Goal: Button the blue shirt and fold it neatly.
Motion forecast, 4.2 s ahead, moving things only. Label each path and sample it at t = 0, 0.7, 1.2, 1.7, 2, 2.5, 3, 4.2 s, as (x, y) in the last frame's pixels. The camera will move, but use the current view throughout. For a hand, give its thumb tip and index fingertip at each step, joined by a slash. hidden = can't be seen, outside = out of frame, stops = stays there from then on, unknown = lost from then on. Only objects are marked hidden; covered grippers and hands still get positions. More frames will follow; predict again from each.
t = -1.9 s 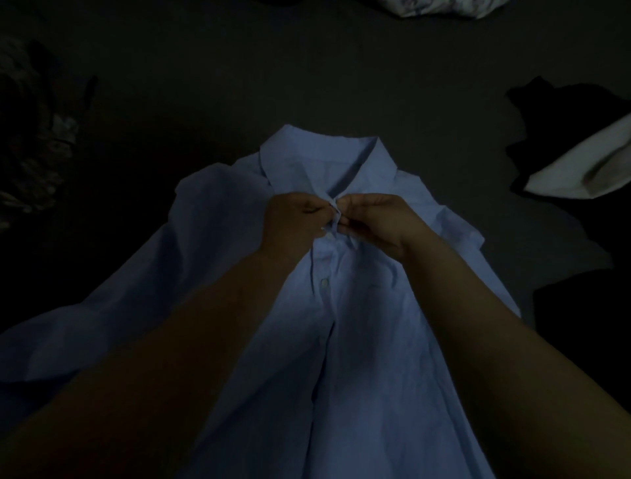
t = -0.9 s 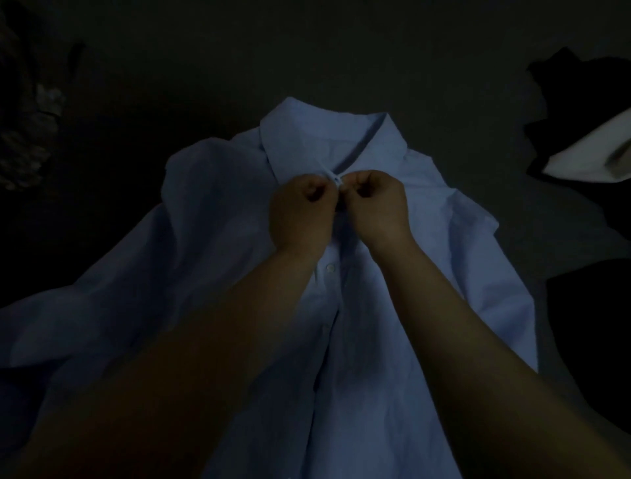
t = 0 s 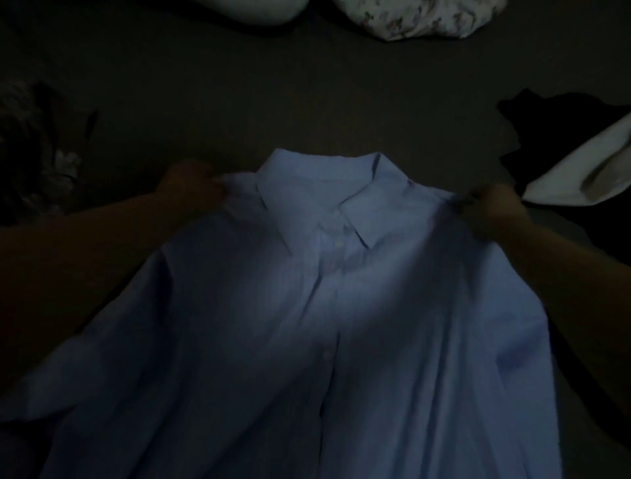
light blue button-up shirt: (318, 355) (314, 356) (301, 364) (294, 373) (296, 363) (303, 366) (301, 373) (348, 433)

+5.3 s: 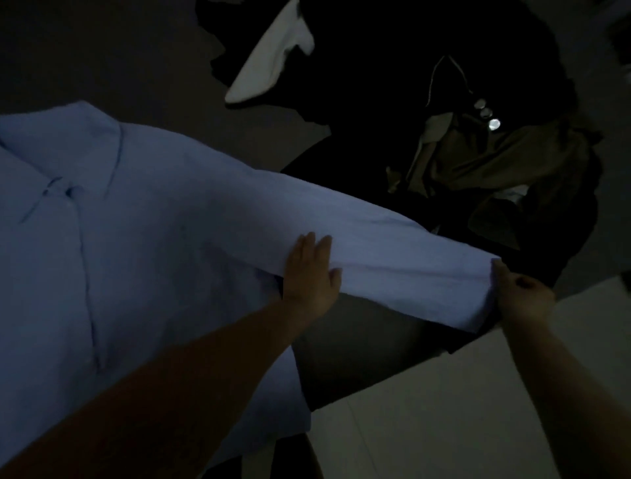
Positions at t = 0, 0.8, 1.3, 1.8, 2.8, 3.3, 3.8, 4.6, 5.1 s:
light blue button-up shirt: (128, 291) (151, 277) (113, 306) (35, 374) hidden hidden (113, 310) (104, 323) (113, 320)
left hand: (338, 262)/(326, 229) (337, 243)/(325, 215) (321, 285)/(304, 268) (6, 199)/(98, 216) unknown
right hand: (499, 260)/(496, 280) (497, 254)/(491, 268) (485, 260)/(489, 259) (21, 201)/(12, 201) unknown

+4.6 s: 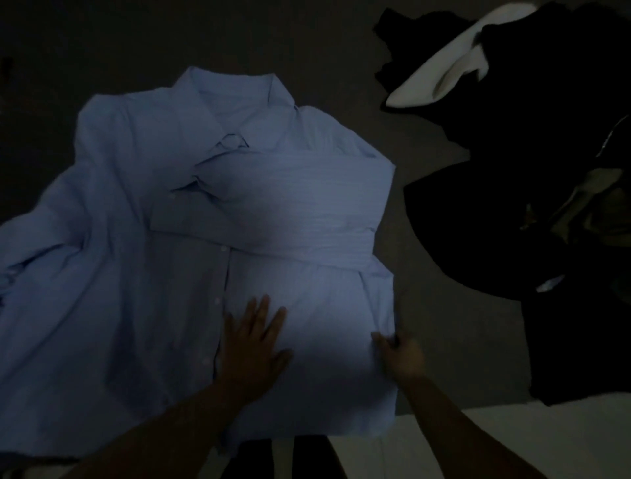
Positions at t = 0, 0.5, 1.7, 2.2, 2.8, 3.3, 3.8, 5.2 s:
light blue button-up shirt: (222, 272) (224, 272) (72, 291) (193, 271) (214, 272) (218, 276) (227, 264) (229, 275)
left hand: (289, 344)/(275, 314) (282, 381)/(269, 328) outside (53, 332)/(85, 300) (79, 275)/(91, 236) (111, 181)/(126, 165) (106, 129)/(96, 122) (92, 367)/(85, 345)
right hand: (377, 333)/(385, 346) (386, 360)/(402, 352) outside (218, 262)/(234, 279) (223, 274)/(222, 273) (293, 249)/(330, 249) (354, 161)/(372, 173) (247, 366)/(256, 329)

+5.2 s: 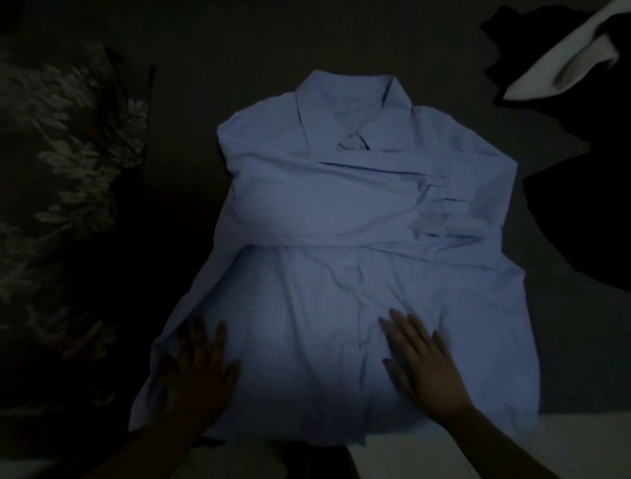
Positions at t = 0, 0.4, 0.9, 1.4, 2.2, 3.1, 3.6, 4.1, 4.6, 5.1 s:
light blue button-up shirt: (355, 267) (358, 271) (362, 272) (358, 270) (390, 268) (415, 254) (428, 262) (428, 272) (437, 292) (432, 271)
left hand: (237, 352)/(218, 333) (202, 400)/(195, 362) (201, 401)/(173, 362) (165, 388)/(139, 376) (379, 423)/(380, 402) (370, 459)/(366, 393) (360, 462)/(363, 440) outside/(355, 465) outside (431, 456)/(429, 396)
right hand: (387, 356)/(387, 320) (479, 417)/(490, 393) (399, 413)/(400, 405) (312, 426)/(327, 401) (374, 270)/(379, 295) (509, 398)/(517, 397) (524, 407)/(553, 434) (528, 403)/(529, 405) (558, 413)/(559, 417) (513, 448)/(490, 399)

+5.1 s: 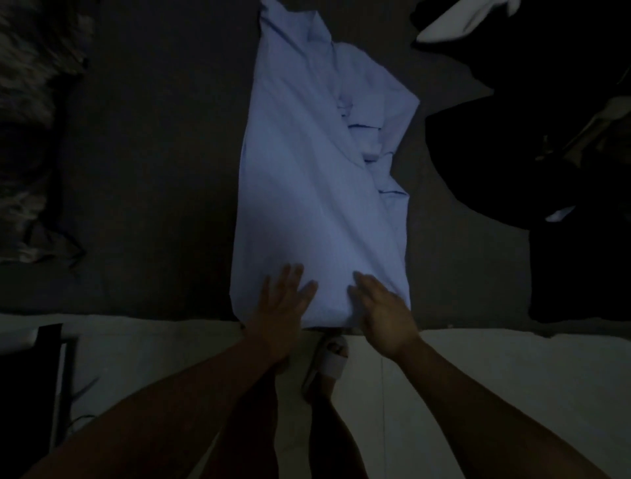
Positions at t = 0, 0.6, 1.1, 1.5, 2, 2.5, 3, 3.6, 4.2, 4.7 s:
light blue button-up shirt: (320, 183) (325, 196) (327, 181) (325, 180) (339, 179) (331, 182) (327, 180) (328, 181) (330, 185) (325, 186)
left hand: (295, 331)/(304, 287) (282, 174)/(283, 147) (293, 156)/(289, 135) (292, 169)/(288, 146) (323, 118)/(322, 100) (319, 119)/(309, 101) (347, 60)/(354, 36) (376, 51)/(375, 54) (407, 133)/(419, 117) (410, 150)/(416, 129)
right hand: (364, 331)/(356, 294) (340, 110)/(343, 121) (274, 112)/(284, 103) (297, 80)/(308, 77) (412, 72)/(408, 91) (398, 89)/(396, 99) (378, 123)/(380, 139) (392, 142)/(394, 147) (399, 184)/(398, 197) (387, 232)/(394, 252)

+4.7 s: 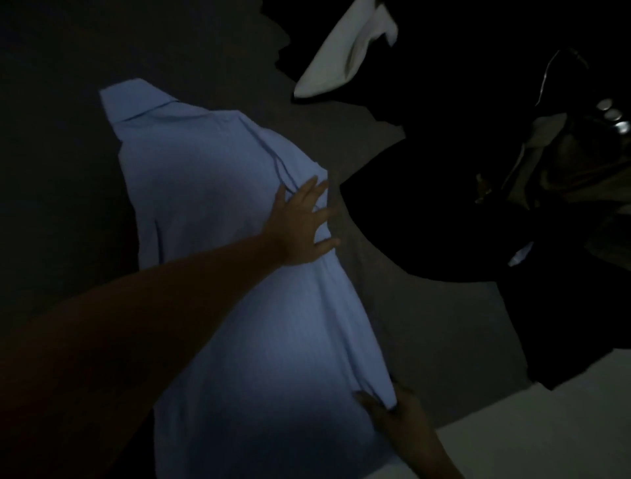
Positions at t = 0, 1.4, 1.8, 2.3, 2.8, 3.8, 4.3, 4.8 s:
light blue button-up shirt: (251, 291) (268, 300) (268, 293) (268, 293) (272, 262) (251, 286) (288, 349) (289, 352)
left hand: (335, 238)/(333, 204) outside/(196, 437) (195, 465)/(203, 448) (193, 252)/(178, 209) (209, 197)/(194, 164) (142, 198)/(128, 170) (172, 450)/(209, 359) (200, 478)/(217, 403)
right hand: (347, 390)/(362, 374) (337, 376)/(351, 347) (336, 460)/(323, 414) (250, 254)/(258, 214) (259, 191)/(262, 156) (245, 194)/(257, 187) (316, 332)/(303, 312) (289, 386)/(286, 331)

